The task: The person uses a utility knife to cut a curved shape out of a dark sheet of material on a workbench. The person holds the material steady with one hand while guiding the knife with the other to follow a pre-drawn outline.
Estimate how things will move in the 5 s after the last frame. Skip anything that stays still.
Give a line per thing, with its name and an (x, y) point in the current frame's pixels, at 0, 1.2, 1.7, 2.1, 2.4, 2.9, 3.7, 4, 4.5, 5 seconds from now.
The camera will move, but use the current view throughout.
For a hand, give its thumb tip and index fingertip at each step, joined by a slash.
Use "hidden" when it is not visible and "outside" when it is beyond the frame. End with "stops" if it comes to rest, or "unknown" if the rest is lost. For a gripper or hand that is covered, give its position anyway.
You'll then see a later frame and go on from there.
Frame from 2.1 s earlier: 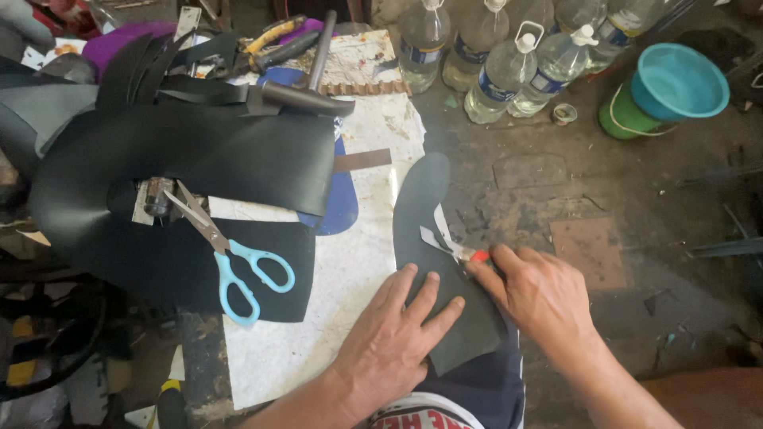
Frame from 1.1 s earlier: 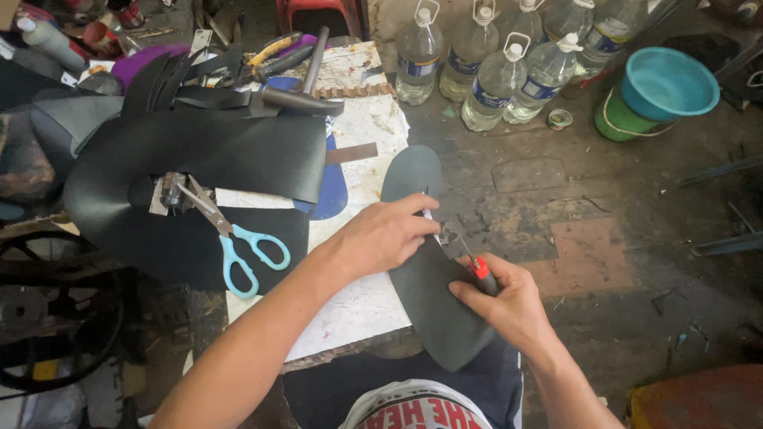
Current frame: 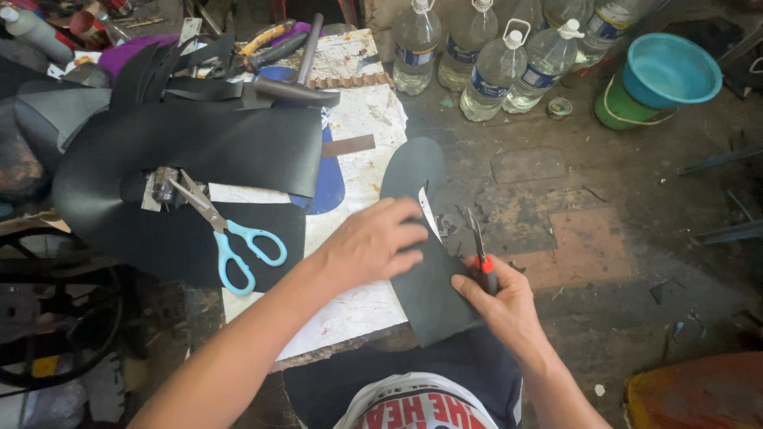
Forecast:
utility knife with red and black handle: (484, 262) (473, 269) (466, 262) (466, 260) (461, 254) (466, 256) (457, 247) (457, 245) (473, 239) (470, 256)
curved dark grey leather piece: (424, 253) (416, 240) (411, 233) (410, 232) (409, 227) (408, 233) (406, 235) (407, 235) (410, 231) (412, 231)
left hand: (422, 256)/(422, 240) (433, 309)/(428, 260) (432, 309)/(432, 259) (430, 307)/(431, 259) (431, 307)/(430, 258) (431, 307)/(431, 260) (428, 306)/(430, 257) (431, 306)/(430, 257) (430, 308)/(430, 257) (436, 321)/(434, 265)
right hand: (453, 281)/(459, 268) (468, 278)/(505, 285) (461, 271)/(498, 277) (460, 269)/(498, 277) (455, 262)/(491, 269) (460, 265)/(498, 273) (450, 254)/(489, 263) (452, 253)/(489, 263) (468, 249)/(503, 257) (466, 265)/(502, 272)

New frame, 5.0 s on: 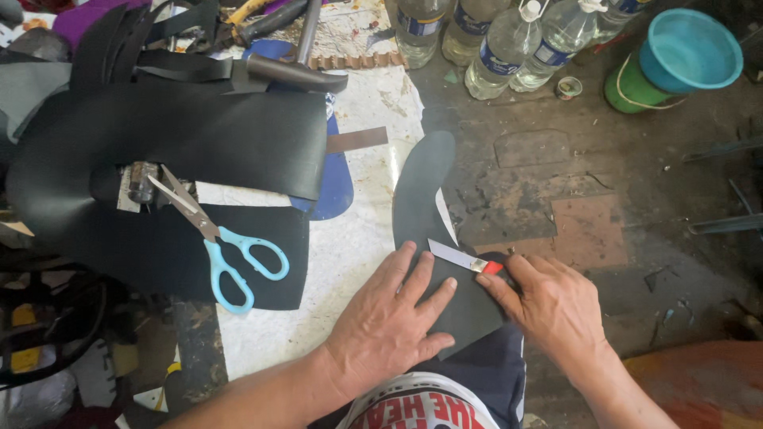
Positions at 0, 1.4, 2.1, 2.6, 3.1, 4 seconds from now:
utility knife with red and black handle: (488, 267) (486, 262) (485, 258) (474, 225) (485, 261) (485, 258)
left hand: (452, 342)/(452, 282) (427, 340)/(454, 283) (429, 351)/(455, 285) (429, 349)/(455, 283) stops
right hand: (483, 277)/(522, 286) (481, 272)/(521, 280) (478, 269)/(519, 280) (469, 237)/(508, 244) (480, 270)/(517, 278) (479, 269)/(518, 277)

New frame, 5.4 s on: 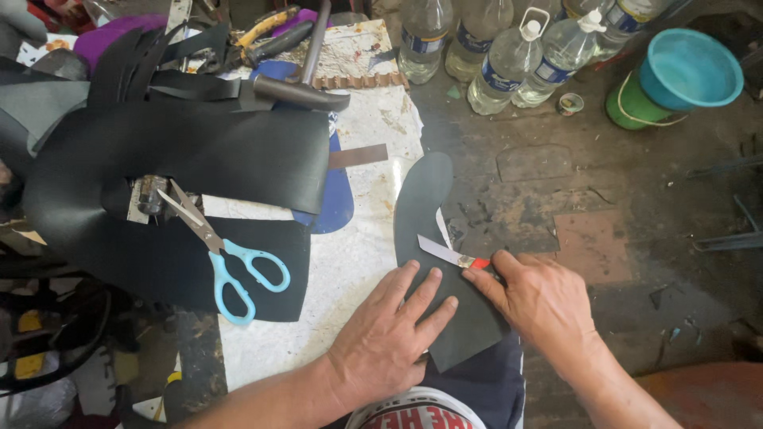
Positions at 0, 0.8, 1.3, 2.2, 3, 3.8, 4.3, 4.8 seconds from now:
utility knife with red and black handle: (477, 262) (472, 258) (468, 251) (501, 280) (492, 274) (508, 276) (501, 305) (496, 309)
curved dark grey leather piece: (427, 257) (427, 258) (429, 258) (441, 287) (439, 295) (438, 289) (427, 277) (429, 275)
left hand: (421, 357)/(454, 301) (421, 361)/(454, 299) (422, 363)/(454, 299) (448, 263)/(463, 255) (450, 273)/(449, 276) (442, 292)/(454, 279) (446, 326)/(438, 306) (439, 374)/(461, 321)
right hand: (470, 276)/(511, 281) (467, 269)/(505, 278) (462, 263)/(501, 272) (470, 305)/(478, 289) (460, 291)/(465, 283) (469, 298)/(480, 289) (496, 321)/(520, 325) (489, 321)/(530, 329)

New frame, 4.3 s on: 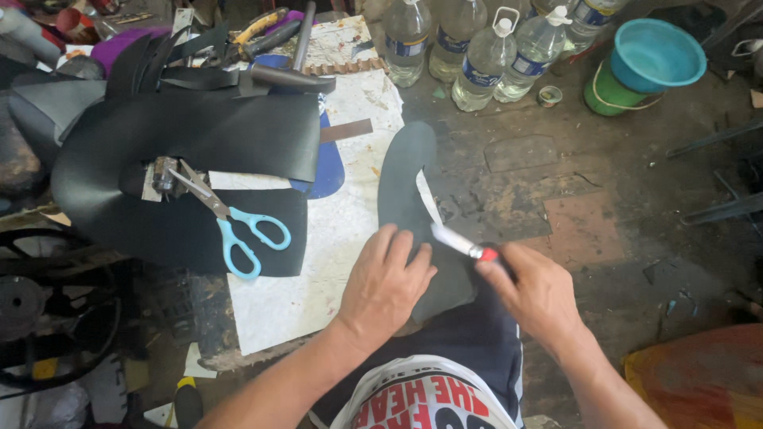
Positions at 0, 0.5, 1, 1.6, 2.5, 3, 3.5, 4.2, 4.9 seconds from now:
utility knife with red and black handle: (484, 254) (478, 254) (478, 253) (473, 246) (471, 245) (467, 240) (475, 245) (470, 240) (471, 238)
left hand: (432, 265)/(424, 250) (431, 319)/(445, 260) (424, 284)/(445, 260) stops
right hand: (479, 266)/(503, 272) (472, 265)/(510, 270) (472, 264)/(509, 265) (469, 257)/(508, 258) (467, 255)/(507, 259) (462, 250)/(501, 254) (472, 254)/(509, 258) (464, 250)/(504, 256) (466, 249)/(505, 254)

